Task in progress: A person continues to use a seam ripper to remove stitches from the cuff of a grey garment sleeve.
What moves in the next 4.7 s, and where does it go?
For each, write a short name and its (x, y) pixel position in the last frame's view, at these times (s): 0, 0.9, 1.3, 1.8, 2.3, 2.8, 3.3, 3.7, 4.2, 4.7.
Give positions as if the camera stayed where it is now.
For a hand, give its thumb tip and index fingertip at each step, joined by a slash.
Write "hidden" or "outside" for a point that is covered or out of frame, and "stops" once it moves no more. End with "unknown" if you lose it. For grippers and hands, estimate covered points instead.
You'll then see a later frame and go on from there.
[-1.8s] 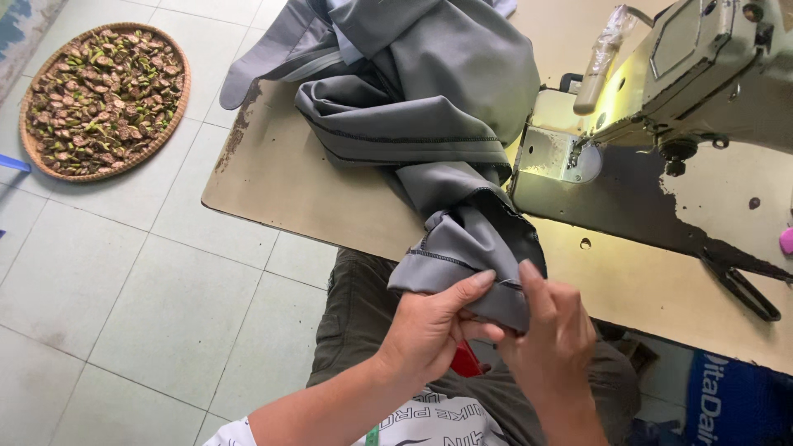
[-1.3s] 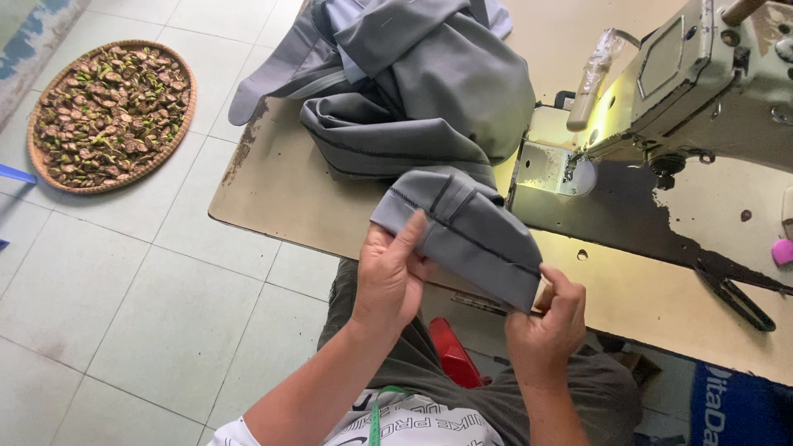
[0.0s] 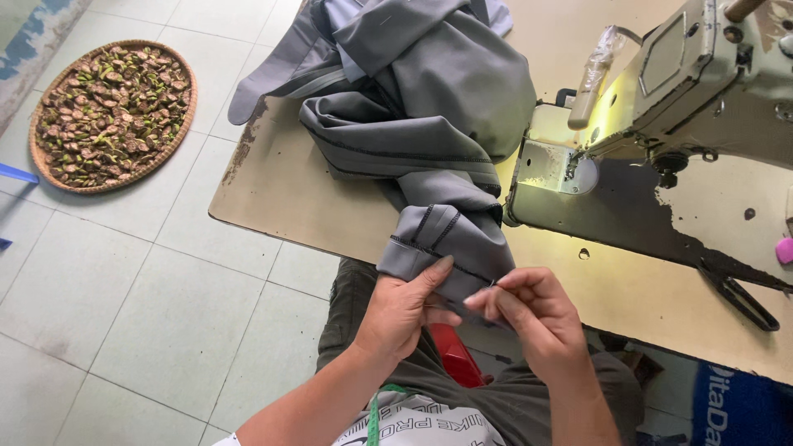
hand sewing needle: (487, 280) (464, 281) (465, 283) (461, 278) hidden hidden hidden hidden (460, 268) (462, 275)
length of white thread: hidden hidden hidden hidden (554, 294) (560, 289) (521, 265) (521, 272) hidden hidden
left hand: (450, 266)/(453, 255) (436, 260)/(431, 236) (449, 261)/(440, 238) (461, 268)/(460, 247) (441, 257)/(440, 242) (441, 258)/(449, 252) (414, 246)/(438, 251) (441, 267)/(450, 258) (436, 254)/(437, 252) (448, 261)/(447, 251)
right hand: (507, 305)/(503, 293) (475, 300)/(467, 293) (477, 300)/(477, 300) (475, 293)/(473, 284) (736, 315)/(705, 298) (641, 360)/(657, 325) (563, 314)/(543, 286) (576, 327)/(584, 298) (486, 287)/(474, 273) (474, 287)/(469, 277)

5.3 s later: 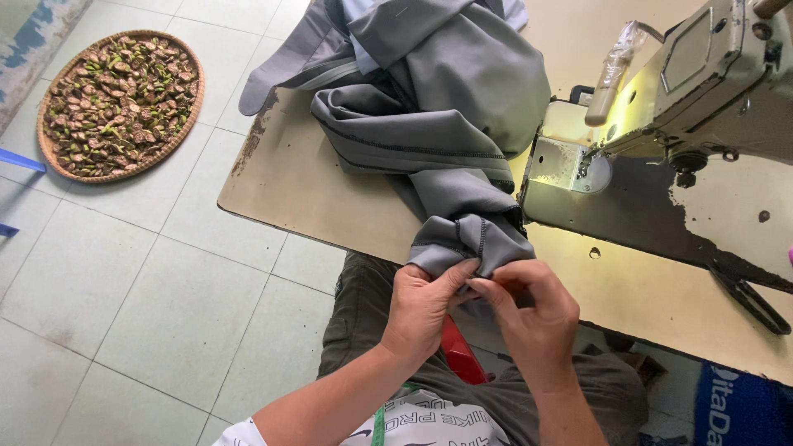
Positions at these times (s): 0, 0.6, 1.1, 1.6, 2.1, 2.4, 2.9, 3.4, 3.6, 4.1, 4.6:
grey garment: (424, 139) (425, 138) (421, 138) (425, 139) (425, 136) (427, 137) (440, 136) (443, 130) (454, 131) (431, 135) (420, 135)
hand sewing needle: (472, 278) hidden hidden hidden (575, 295) (492, 286) (482, 274) (487, 281) hidden hidden hidden
length of white thread: hidden (532, 289) (589, 301) (555, 275) (526, 254) (535, 257) hidden hidden hidden (605, 308) (626, 340)
left hand: (475, 267)/(478, 264) (449, 252)/(463, 257) (445, 248)/(458, 251) (439, 244)/(455, 252) (454, 261)/(465, 248) (464, 270)/(470, 264) (469, 279)/(474, 265) (464, 276)/(464, 280) (475, 279)/(475, 281) (471, 262)/(476, 250) (451, 252)/(469, 250)
right hand: (479, 290)/(499, 280) (665, 295)/(646, 292) outside/(776, 323) (543, 313)/(544, 297) (575, 318)/(588, 288) (507, 309)/(506, 291) (494, 290)/(491, 284) (474, 295)/(497, 287) (504, 299)/(499, 299) (775, 385)/(763, 360) outside/(775, 430)

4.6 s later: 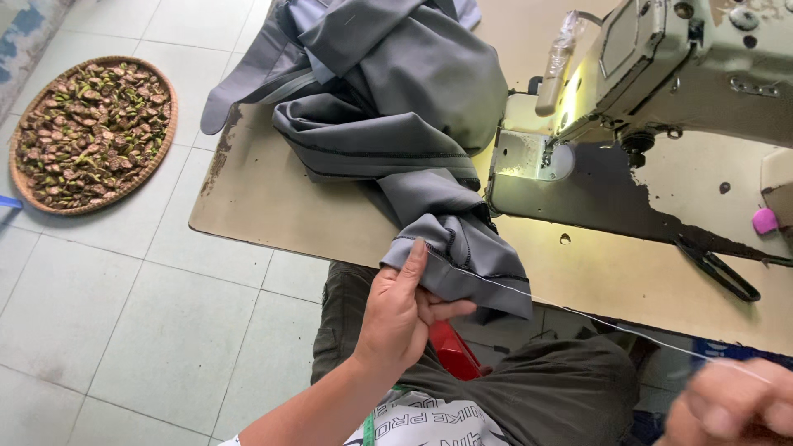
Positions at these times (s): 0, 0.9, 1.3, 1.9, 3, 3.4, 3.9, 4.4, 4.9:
grey garment: (384, 140) (385, 146) (385, 147) (386, 148) (374, 123) (378, 119) (386, 124) (392, 125) (399, 137)
black thread snips: (721, 271) (721, 271) (721, 271) (721, 271) (721, 271) (721, 271) (721, 271) (721, 271) (731, 284)
hand sewing needle: hidden (484, 292) (468, 281) (469, 282) outside hidden hidden hidden hidden
length of white thread: (601, 322) hidden hidden hidden (441, 219) (439, 215) (441, 221) (462, 243) (490, 272)
left hand: (425, 252)/(444, 249) (427, 264)/(425, 248) (458, 288)/(461, 266) (466, 286)/(464, 260) (422, 209)/(412, 194) (423, 207)/(415, 193) (426, 209)/(417, 197) (435, 232)/(441, 224) (463, 290)/(469, 275)
right hand: (785, 401)/(745, 396) (507, 308)/(505, 300) (478, 302)/(473, 288) (479, 299)/(477, 293) outside outside outside unknown

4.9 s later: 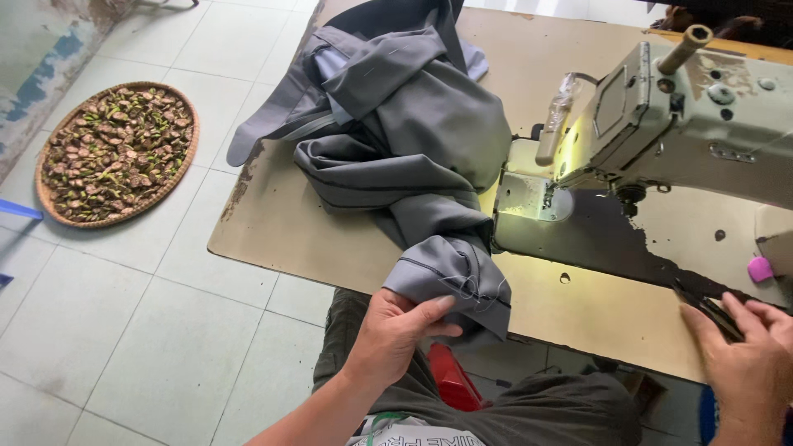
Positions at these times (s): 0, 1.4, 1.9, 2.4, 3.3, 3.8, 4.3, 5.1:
black thread snips: (715, 315) (492, 314) (542, 311) (604, 308) (508, 319) (592, 310) (657, 302) (673, 317)
length of white thread: (477, 291) (473, 290) (485, 294) (499, 307) (527, 332) (616, 316) (687, 303) (654, 304)
left hand: (451, 306)/(458, 293) (462, 314)/(474, 309) (468, 319)/(476, 325) (455, 308)/(449, 313) (465, 308)/(459, 282) (457, 308)/(451, 277) (421, 354)/(421, 336) (372, 271)/(384, 248)
right hand: (688, 313)/(734, 298) (479, 326)/(489, 323) (508, 304)/(504, 315) (563, 303)/(558, 319) (484, 326)/(501, 314) (586, 301)/(588, 306) (619, 335)/(656, 329) (522, 341)/(518, 293)

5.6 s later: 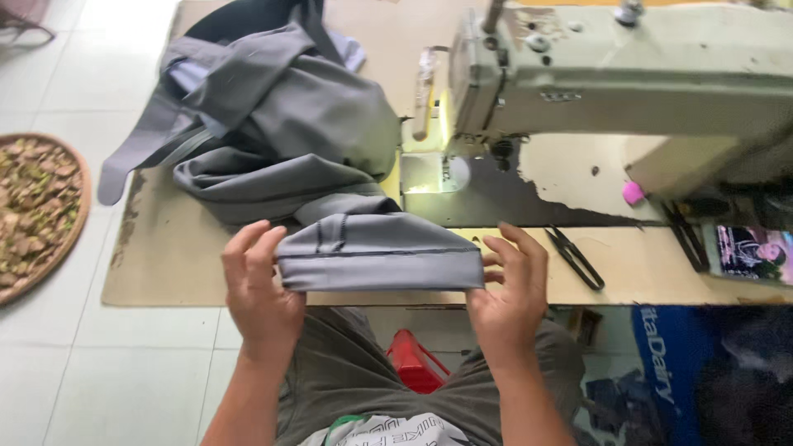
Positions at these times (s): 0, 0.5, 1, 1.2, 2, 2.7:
grey garment: (291, 161) (281, 173) (288, 188) (279, 196) (276, 207) (264, 210)
left hand: (285, 270)/(282, 237) (334, 295)/(342, 278) (329, 297)/(348, 294) (312, 295)/(326, 311) (329, 347)/(332, 358) (384, 387)/(371, 378)
right hand: (477, 269)/(486, 244) (479, 275)/(477, 262) (466, 297)/(451, 287) (467, 305)/(444, 293) (521, 258)/(498, 320) (417, 367)/(426, 360)

